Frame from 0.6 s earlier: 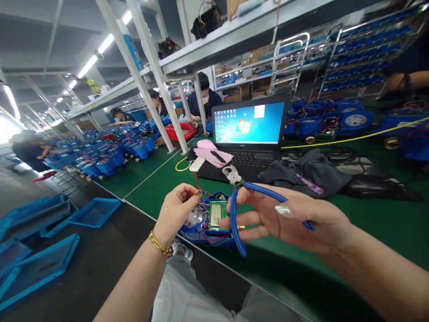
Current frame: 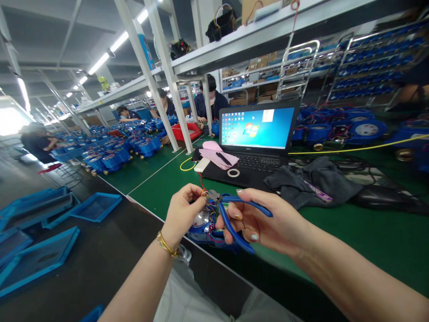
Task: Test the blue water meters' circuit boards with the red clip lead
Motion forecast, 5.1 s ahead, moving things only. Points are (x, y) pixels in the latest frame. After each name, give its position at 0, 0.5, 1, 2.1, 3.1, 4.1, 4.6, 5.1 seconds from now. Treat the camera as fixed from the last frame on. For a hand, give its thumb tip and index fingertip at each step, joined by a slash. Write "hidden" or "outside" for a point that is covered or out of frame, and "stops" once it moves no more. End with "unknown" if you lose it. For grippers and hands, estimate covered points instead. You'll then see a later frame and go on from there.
blue water meter: (206, 224) (208, 224) (216, 223) (219, 225) (218, 223) (215, 230) (215, 224) (216, 223)
blue-handled cutting pliers: (229, 207) (227, 206) (249, 196) (310, 203) stops
red clip lead: (202, 181) (202, 181) (202, 181) (255, 195) (231, 180) (219, 196) (216, 200) (216, 200)
left hand: (208, 197)/(204, 197) (208, 197)/(204, 197) (207, 196)/(204, 196) (207, 201)/(211, 206) (200, 200)/(207, 202) (224, 247)/(216, 218) (225, 246)/(217, 216) (224, 243)/(216, 215)
right hand: (234, 194)/(242, 218) (230, 194)/(238, 215) (248, 191)/(258, 211) (256, 200)/(259, 200) (231, 206)/(234, 199) (229, 226)/(222, 225) (226, 231)/(224, 233) (225, 229)/(225, 232)

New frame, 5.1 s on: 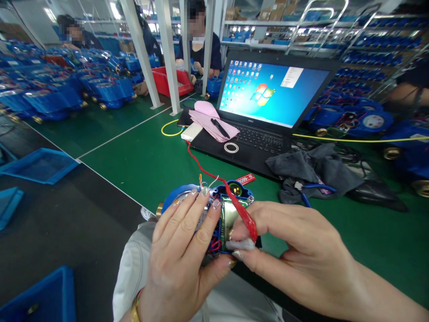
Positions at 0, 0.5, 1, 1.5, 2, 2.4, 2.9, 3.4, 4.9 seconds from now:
blue water meter: (216, 222) (215, 220) (213, 214) stops
red clip lead: (233, 197) (231, 198) (223, 198) stops
left hand: (227, 252)/(219, 211) (226, 246)/(220, 207) (217, 236)/(219, 205) (216, 236)/(217, 206) (214, 235)/(218, 203) stops
right hand: (237, 240)/(240, 248) (238, 237)/(233, 247) (233, 228)/(237, 244) stops

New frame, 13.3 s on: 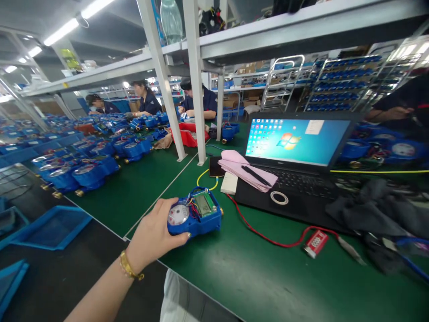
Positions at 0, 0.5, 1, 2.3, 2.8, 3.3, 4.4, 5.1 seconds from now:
blue water meter: (196, 216) (222, 239) (225, 246) (223, 241) (226, 243) (232, 250) (231, 249) (232, 244)
blue-handled cutting pliers: (410, 251) (410, 251) (410, 251) (410, 243) (413, 259) (418, 284) (243, 278) (411, 266)
small red glue box: (316, 243) (316, 243) (318, 242) (330, 265) stops
left hand: (187, 232)/(179, 202) (213, 217)/(208, 215) (226, 214)/(216, 222) (218, 214)/(217, 209) (205, 217)/(206, 222) (207, 237)/(212, 236) (206, 253)/(208, 250) (221, 242)/(212, 220)

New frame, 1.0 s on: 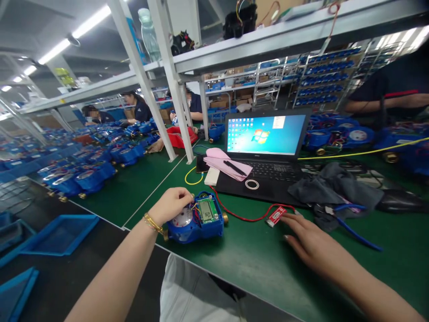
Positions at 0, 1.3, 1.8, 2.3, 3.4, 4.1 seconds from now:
blue-handled cutting pliers: (346, 217) (344, 209) (333, 216) (318, 228) (197, 232) (338, 224)
small red glue box: (276, 216) (283, 231) stops
left hand: (196, 197)/(190, 205) (191, 198)/(193, 196) (182, 202)/(183, 206) (180, 214)/(184, 213) (179, 224)/(180, 221) (190, 215)/(185, 202)
right hand: (289, 233)/(278, 218) (338, 218)/(338, 216) unknown

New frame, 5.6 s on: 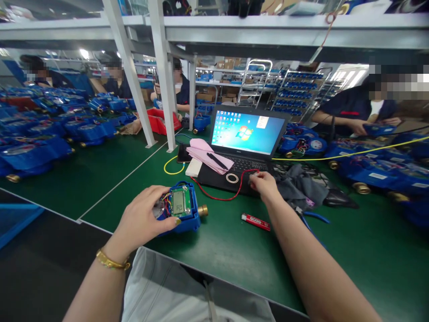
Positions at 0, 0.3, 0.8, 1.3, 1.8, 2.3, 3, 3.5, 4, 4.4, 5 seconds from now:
blue water meter: (178, 209) (184, 210) (187, 212) (186, 211) (186, 212) (187, 213) (186, 212) stops
red clip lead: (236, 192) (225, 176) (201, 181) (195, 191) (196, 193) (196, 194) (196, 199) (194, 191) stops
left hand: (176, 217)/(171, 194) (184, 219)/(180, 196) (193, 231)/(186, 190) (196, 238)/(186, 195) (195, 237)/(187, 195) (194, 238)/(187, 195) (188, 230)/(186, 195) stops
right hand: (245, 171)/(242, 172) (235, 169)/(233, 171) (195, 199)/(201, 193) (189, 214)/(189, 213) (191, 214)/(188, 214) (190, 214)/(185, 213) (189, 219)/(184, 218) (190, 212)/(189, 215) stops

